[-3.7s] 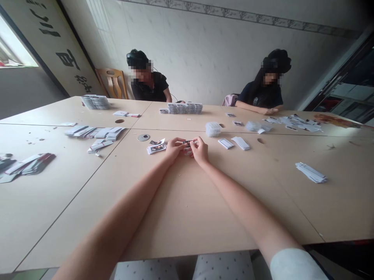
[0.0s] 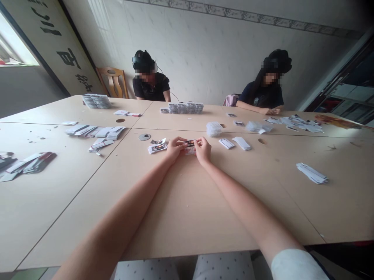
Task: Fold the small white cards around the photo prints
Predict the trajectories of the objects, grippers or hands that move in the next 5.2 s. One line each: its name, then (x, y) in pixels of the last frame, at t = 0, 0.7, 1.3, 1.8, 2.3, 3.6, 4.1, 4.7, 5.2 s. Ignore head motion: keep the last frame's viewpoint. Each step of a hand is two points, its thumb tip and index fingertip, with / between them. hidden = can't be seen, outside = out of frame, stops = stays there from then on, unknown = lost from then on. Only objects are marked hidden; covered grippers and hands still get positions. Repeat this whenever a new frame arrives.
left hand: (190, 144)/(186, 142) (190, 144)/(186, 142) (190, 144)/(187, 142) (190, 144)/(186, 142) (190, 143)/(187, 142) (187, 147)/(185, 139) (183, 145)/(184, 137) (183, 139)/(182, 141) (185, 144)/(182, 136)

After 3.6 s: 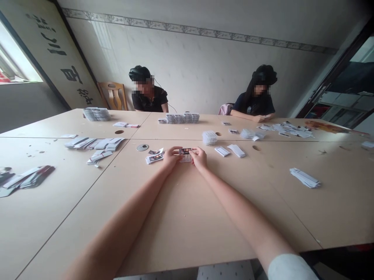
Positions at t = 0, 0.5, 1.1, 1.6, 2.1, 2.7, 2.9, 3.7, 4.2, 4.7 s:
clear plastic case with photo label: (186, 155) (185, 154) (185, 155) (185, 153) (189, 154) (189, 151) (188, 150) (167, 146) stops
left hand: (184, 156)/(182, 148) (181, 154)/(181, 147) (181, 149)/(180, 151) (182, 154)/(180, 146) (181, 156)/(183, 149) (190, 163)/(194, 154) (195, 164)/(195, 153) (181, 157)/(178, 146) (181, 157)/(179, 150) (181, 158)/(179, 151)
right hand: (191, 151)/(190, 150) (193, 153)/(189, 149) (191, 150)/(190, 152) (192, 153)/(189, 150) (194, 150)/(196, 148) (199, 152)/(196, 148) (199, 151)/(198, 148) (204, 150)/(201, 144) (209, 148)/(209, 135) (207, 150)/(208, 137)

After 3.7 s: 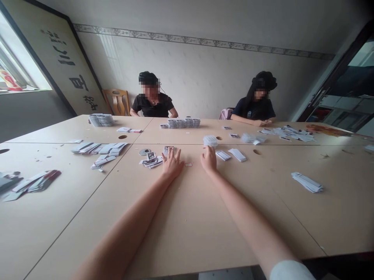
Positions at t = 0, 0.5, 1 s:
right hand: (205, 155)/(203, 149) (211, 152)/(210, 139) (208, 154)/(209, 141)

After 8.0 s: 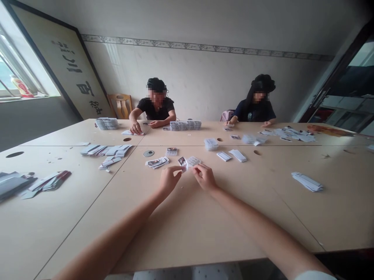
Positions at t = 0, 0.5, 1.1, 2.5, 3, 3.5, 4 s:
small photo print sticker: (182, 162) (188, 170) (188, 170) (186, 171) stops
white backing card: (183, 165) (188, 172) (187, 176) (187, 177) (188, 176) (190, 175) (192, 174)
left hand: (181, 172)/(186, 169) (188, 179)/(187, 179) (184, 176)/(182, 177) (184, 175)/(183, 174) (182, 175)/(182, 174) stops
right hand: (193, 168)/(192, 172) (187, 177)/(186, 181) (187, 176)/(186, 182) (187, 177)/(187, 182) (188, 177)/(188, 181) (192, 173)/(192, 179) (194, 172)/(197, 179)

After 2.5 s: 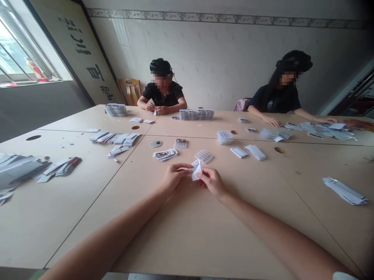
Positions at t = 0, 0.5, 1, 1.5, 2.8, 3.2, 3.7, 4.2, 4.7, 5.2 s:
white backing card: (197, 173) (198, 172) (200, 170) (202, 170) (209, 165) (211, 165) (211, 165) (206, 167) (204, 178) (198, 187)
right hand: (197, 173)/(196, 178) (197, 172)/(197, 177) (202, 169)/(202, 175) (205, 167)/(208, 175) (217, 162)/(216, 168) (220, 161)/(218, 167) (220, 161)/(218, 167) (214, 161)/(214, 168) (208, 167)/(211, 173) (202, 170)/(202, 169)

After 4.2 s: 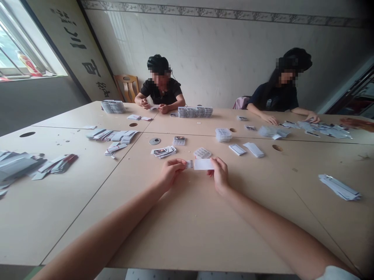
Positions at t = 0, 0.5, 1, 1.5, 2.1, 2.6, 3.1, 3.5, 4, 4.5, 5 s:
small photo print sticker: (189, 164) (190, 166) (187, 165) (189, 162) (190, 165) (193, 168) stops
white backing card: (204, 164) (202, 175) (196, 184) stops
left hand: (187, 165)/(185, 164) (190, 165)/(192, 163) (188, 165)/(191, 162) (189, 167)/(191, 161) (191, 169)/(194, 167) (198, 172)/(198, 169) (191, 174)/(198, 166) (191, 169)/(195, 168) (194, 170)/(195, 168) (193, 168)/(192, 163) (189, 166)/(188, 161)
right hand: (212, 158)/(212, 165) (206, 164)/(209, 170) (201, 167)/(200, 167) (197, 169)/(193, 162) (199, 164)/(193, 164) (199, 165)/(197, 169) (204, 161)/(201, 166) (201, 163)/(205, 168) (200, 165)/(200, 162) (199, 166)/(198, 165) (199, 165)/(197, 164)

